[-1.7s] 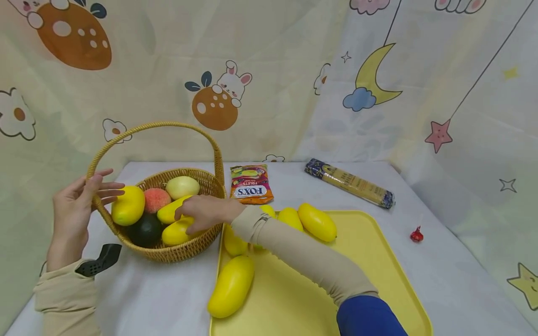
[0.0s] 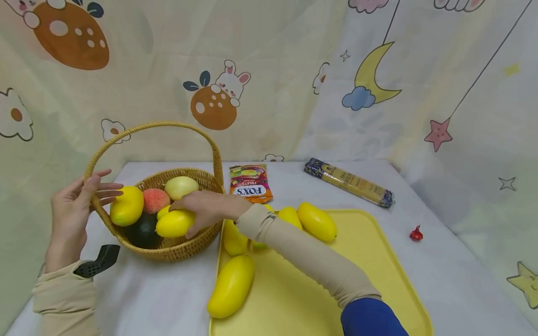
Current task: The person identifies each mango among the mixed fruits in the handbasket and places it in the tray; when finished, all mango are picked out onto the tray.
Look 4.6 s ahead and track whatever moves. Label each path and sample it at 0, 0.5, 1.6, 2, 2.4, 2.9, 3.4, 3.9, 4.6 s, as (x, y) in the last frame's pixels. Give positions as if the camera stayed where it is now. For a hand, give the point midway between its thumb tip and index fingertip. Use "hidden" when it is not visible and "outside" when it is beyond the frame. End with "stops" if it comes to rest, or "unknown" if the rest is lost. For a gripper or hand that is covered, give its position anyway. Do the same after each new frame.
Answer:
yellow mango: (177, 224) (202, 228) (263, 269) (262, 282) (263, 281) (260, 280) (262, 284) (259, 279) (279, 286)
right hand: (177, 226) (204, 230) (264, 268) (265, 280) (264, 280) (257, 274) (261, 283) (259, 275) (214, 231)

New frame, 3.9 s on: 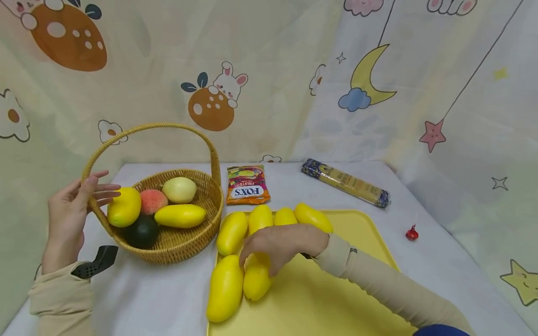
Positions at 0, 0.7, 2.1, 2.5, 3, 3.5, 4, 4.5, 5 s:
yellow mango: (257, 276) (273, 285) stops
yellow mango: (181, 217) (181, 217) (171, 222) (171, 221) (181, 207) (230, 210) (269, 221) (285, 240) (283, 250)
right hand: (257, 275) (212, 231) (178, 226) (177, 221) (190, 206) (237, 208) (273, 223) (293, 242) (290, 252)

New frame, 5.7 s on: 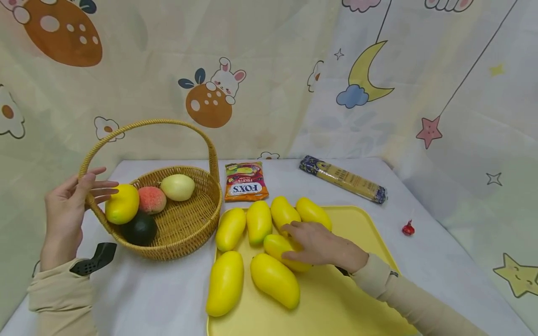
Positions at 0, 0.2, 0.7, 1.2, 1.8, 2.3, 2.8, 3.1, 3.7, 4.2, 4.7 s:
yellow mango: (286, 252) (297, 252) stops
yellow mango: (122, 204) (122, 204) (122, 204) (122, 204) (122, 204) (122, 204) (125, 206) (126, 207) (130, 204) (136, 201) (155, 199)
right hand: (283, 245) (274, 239) (223, 229) (191, 214) (151, 199) (130, 204) (128, 206) (129, 206) (129, 207) (134, 213) (150, 210)

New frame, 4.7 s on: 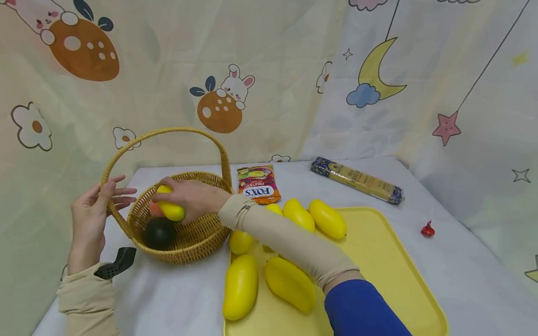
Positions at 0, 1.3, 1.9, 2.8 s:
yellow mango: (170, 203) (304, 219) (332, 244) (335, 254)
right hand: (165, 214) (300, 231) (331, 254) (328, 267)

